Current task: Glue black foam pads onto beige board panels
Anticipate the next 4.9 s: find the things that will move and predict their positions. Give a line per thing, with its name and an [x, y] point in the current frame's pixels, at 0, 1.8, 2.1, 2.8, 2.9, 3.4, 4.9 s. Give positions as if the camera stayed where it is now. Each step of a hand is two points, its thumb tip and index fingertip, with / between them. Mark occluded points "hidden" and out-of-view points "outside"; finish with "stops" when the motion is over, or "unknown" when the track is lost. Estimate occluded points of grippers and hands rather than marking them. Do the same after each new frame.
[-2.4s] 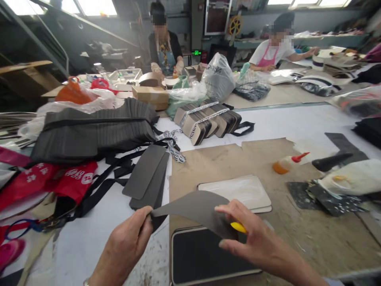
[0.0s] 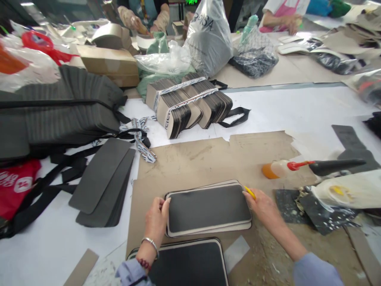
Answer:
black foam pad: [209, 208] hidden [244, 245] [203, 216] stops
beige board panel: [209, 209] hidden [243, 252] [203, 218] stops
yellow-handled glue brush: [251, 193] hidden outside [252, 204] [252, 203] stops

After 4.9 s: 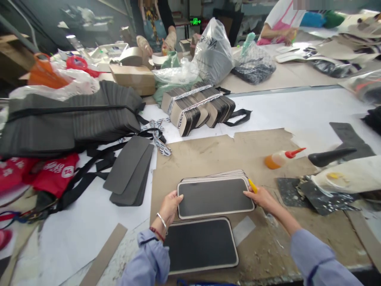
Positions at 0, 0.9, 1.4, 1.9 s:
black foam pad: [215, 198] [200, 219] [186, 249] [184, 253]
beige board panel: [215, 199] [200, 220] [186, 250] [184, 254]
yellow-handled glue brush: [253, 186] [252, 208] [239, 233] [236, 237]
left hand: [187, 196]/[185, 193] [165, 218]/[166, 210] [150, 249]/[154, 239] [148, 251]/[153, 241]
right hand: [245, 192]/[251, 196] [240, 213]/[249, 219] [229, 238]/[236, 244] [227, 242]/[232, 248]

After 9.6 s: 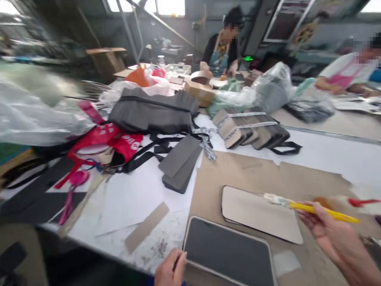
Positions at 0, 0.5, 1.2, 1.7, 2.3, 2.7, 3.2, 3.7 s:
yellow-handled glue brush: [310, 209] [261, 202] [317, 223] [263, 226] [251, 208] [314, 239] [303, 233] [308, 223]
right hand: [310, 199]/[302, 201] [264, 200]/[260, 200] [319, 218]/[311, 220] [264, 225]/[256, 219] [255, 207]/[249, 206] [308, 236]/[302, 231] [300, 233]/[293, 224] [302, 222]/[295, 214]

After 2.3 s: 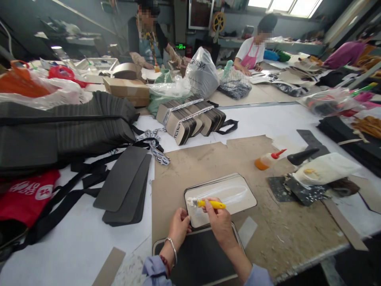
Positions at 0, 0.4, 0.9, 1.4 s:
yellow-handled glue brush: [207, 204] [257, 204] [248, 205] [251, 192]
right hand: [209, 202]/[206, 202] [252, 205]/[249, 200] [246, 207]/[241, 200] [247, 194]/[241, 188]

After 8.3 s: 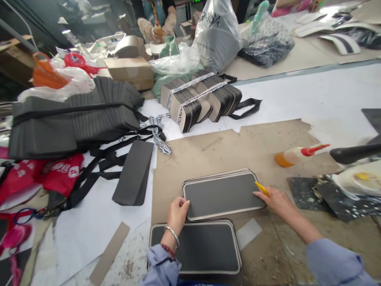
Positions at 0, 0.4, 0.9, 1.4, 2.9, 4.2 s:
yellow-handled glue brush: [262, 189] [262, 188] [271, 197] [268, 201] outside [244, 166]
black foam pad: [223, 195] [223, 195] [221, 197] [223, 195] outside [206, 190]
beige board panel: [223, 195] [223, 195] [223, 195] [225, 203] hidden [197, 192]
left hand: [189, 201]/[187, 207] [188, 201]/[185, 206] [189, 206]/[187, 203] [190, 203]/[190, 202] [198, 190]/[201, 191] [181, 193]/[181, 191]
right hand: [256, 192]/[260, 195] [256, 191]/[261, 194] [266, 199]/[266, 199] [265, 203]/[263, 199] [332, 221]/[318, 203] [236, 172]/[241, 174]

